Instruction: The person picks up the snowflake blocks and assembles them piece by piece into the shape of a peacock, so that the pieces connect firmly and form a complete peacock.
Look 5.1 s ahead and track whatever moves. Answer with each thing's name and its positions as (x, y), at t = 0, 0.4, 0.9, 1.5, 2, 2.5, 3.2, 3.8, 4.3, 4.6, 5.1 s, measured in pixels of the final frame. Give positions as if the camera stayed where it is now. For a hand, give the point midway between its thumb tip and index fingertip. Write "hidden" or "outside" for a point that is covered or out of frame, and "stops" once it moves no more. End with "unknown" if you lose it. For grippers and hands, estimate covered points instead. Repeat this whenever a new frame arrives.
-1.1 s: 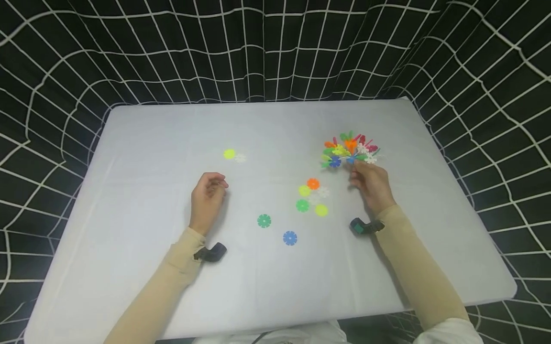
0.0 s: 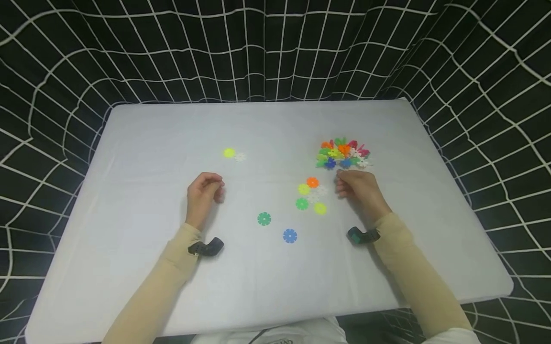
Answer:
dark green snowflake block: (264, 219) (264, 219) (264, 219) (264, 219) (257, 201) (257, 197) (260, 200) stops
blue snowflake block: (290, 235) (290, 235) (290, 235) (286, 223) (277, 196) (269, 196) (270, 197) (270, 200) (268, 194) stops
left hand: (225, 181) (236, 181) (267, 208) (268, 218) (260, 207) (262, 202) stops
right hand: (343, 174) (309, 180) (289, 229) (291, 224) (285, 197) (279, 197) (280, 199) (277, 203) (295, 192) (312, 185) (308, 191)

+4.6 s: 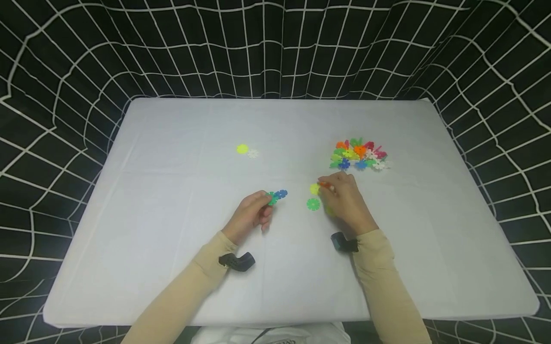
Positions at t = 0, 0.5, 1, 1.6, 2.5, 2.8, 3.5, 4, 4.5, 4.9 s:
blue snowflake block: (281, 194) (281, 193) (276, 188) (274, 189) (272, 185) (271, 184) (272, 185) (273, 190) stops
neon yellow snowflake block: (315, 189) (316, 190) (285, 200) (281, 201) (279, 199) (279, 199) (279, 199) (279, 202) stops
light green snowflake block: (313, 204) (313, 204) (313, 204) (313, 204) (313, 204) (313, 204) (312, 205) (298, 196) (292, 200) (290, 201)
right hand: (325, 185) (321, 192) (292, 206) (288, 208) (304, 196) (329, 184) (319, 206) (302, 200) (295, 204) (294, 204)

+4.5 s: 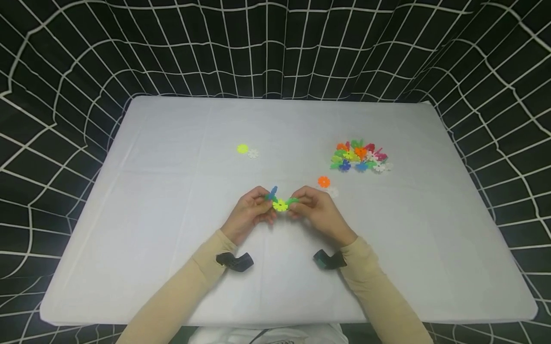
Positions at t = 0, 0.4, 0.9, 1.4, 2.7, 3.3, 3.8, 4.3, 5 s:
dark green snowflake block: (270, 198) (270, 199) (270, 196) (259, 180) (255, 164) (255, 163) (258, 163) (261, 162) (260, 156)
blue snowflake block: (273, 192) (273, 193) (276, 190) (258, 174) (257, 158) (257, 157) (261, 157) (265, 156) (263, 150)
neon yellow snowflake block: (280, 205) (280, 206) (280, 205) (268, 185) (269, 163) (268, 163) (270, 165) (272, 166) (264, 164)
light green snowflake block: (293, 201) (291, 202) (288, 203) (278, 182) (271, 155) (271, 156) (272, 157) (273, 159) (272, 163)
white snowflake block: hidden hidden hidden hidden (281, 164) (279, 165) (278, 165) (278, 165) (267, 171)
left hand: (278, 202) (277, 203) (282, 202) (270, 183) (271, 164) (271, 164) (274, 165) (275, 163) (267, 156)
right hand: (296, 205) (294, 205) (291, 209) (328, 199) (286, 163) (284, 165) (284, 166) (283, 167) (361, 155)

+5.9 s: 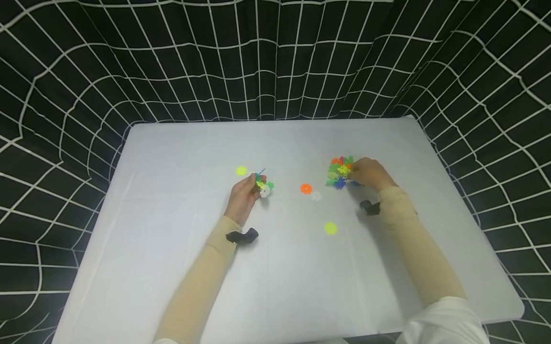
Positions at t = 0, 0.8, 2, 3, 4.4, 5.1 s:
multicolored snowflake block peacock assembly: (343, 172) (335, 145) (290, 162) (292, 166) (286, 172) (284, 170)
dark green snowflake block: (258, 178) (262, 175) (262, 166) (262, 169) (264, 173) (260, 167)
blue snowflake block: (262, 172) (265, 170) (272, 165) (274, 169) (274, 172) (273, 167)
left hand: (265, 177) (269, 173) (272, 169) (272, 172) (272, 179) (269, 166)
right hand: (355, 178) (337, 152) (298, 163) (294, 167) (292, 178) (292, 174)

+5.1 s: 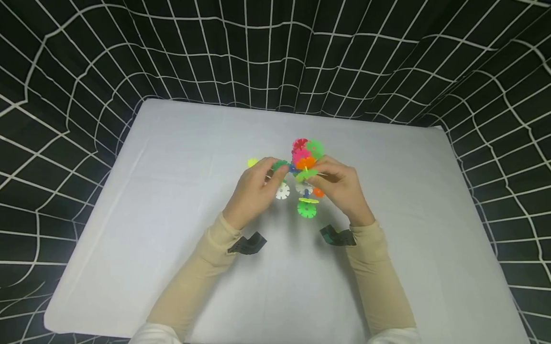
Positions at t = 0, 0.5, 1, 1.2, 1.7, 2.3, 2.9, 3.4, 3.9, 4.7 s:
multicolored snowflake block peacock assembly: (306, 173) (323, 167) (314, 170) (313, 169) (314, 170) (311, 167) (313, 168) (294, 157) (292, 157) (300, 168)
dark green snowflake block: (280, 166) (296, 159) (287, 165) (285, 165) (292, 166) (288, 158) (289, 159) (297, 161) (306, 166) hidden
blue snowflake block: (293, 168) (307, 162) (300, 166) (298, 167) (303, 167) (301, 163) (301, 164) (294, 158) (296, 162) (314, 175)
neon yellow snowflake block: (283, 181) (294, 173) (284, 177) (283, 177) (289, 180) (287, 173) (287, 173) (293, 176) (301, 177) hidden
light green snowflake block: hidden (286, 176) (275, 179) (273, 179) (277, 183) (273, 177) (273, 177) (280, 182) (291, 187) (304, 198)
white snowflake block: (282, 191) (293, 187) (282, 191) (282, 192) (290, 195) (286, 187) (285, 188) (300, 189) (310, 187) hidden
left hand: (290, 166) (294, 174) (308, 186) (307, 186) (305, 186) (304, 184) (306, 184) (298, 173) (299, 170) (306, 177)
right hand: (312, 177) (324, 165) (320, 172) (320, 174) (318, 175) (317, 172) (319, 171) (353, 172) (330, 186) (309, 173)

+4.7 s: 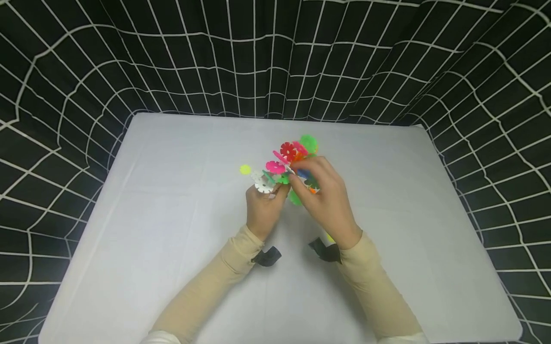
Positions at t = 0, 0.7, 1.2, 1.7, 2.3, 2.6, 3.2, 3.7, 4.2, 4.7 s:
multicolored snowflake block peacock assembly: (287, 166) (344, 171) (360, 186) (358, 190) (369, 190) stops
white snowflake block: (256, 173) (256, 173) (256, 173) (256, 173) (256, 173) (256, 173) (257, 174) (264, 177) (275, 189) (277, 193)
orange snowflake block: (313, 190) (313, 190) (313, 190) (313, 190) (313, 190) (313, 190) (312, 192) (299, 185) (287, 188) (286, 192)
left hand: (295, 177) (295, 177) (281, 171) (271, 167) (254, 164) (250, 167) (262, 175) (270, 184) (277, 193) (277, 194)
right hand: (297, 173) (345, 172) (367, 188) (364, 190) (352, 170) (321, 186) (318, 193) (304, 185) (293, 191) (291, 195)

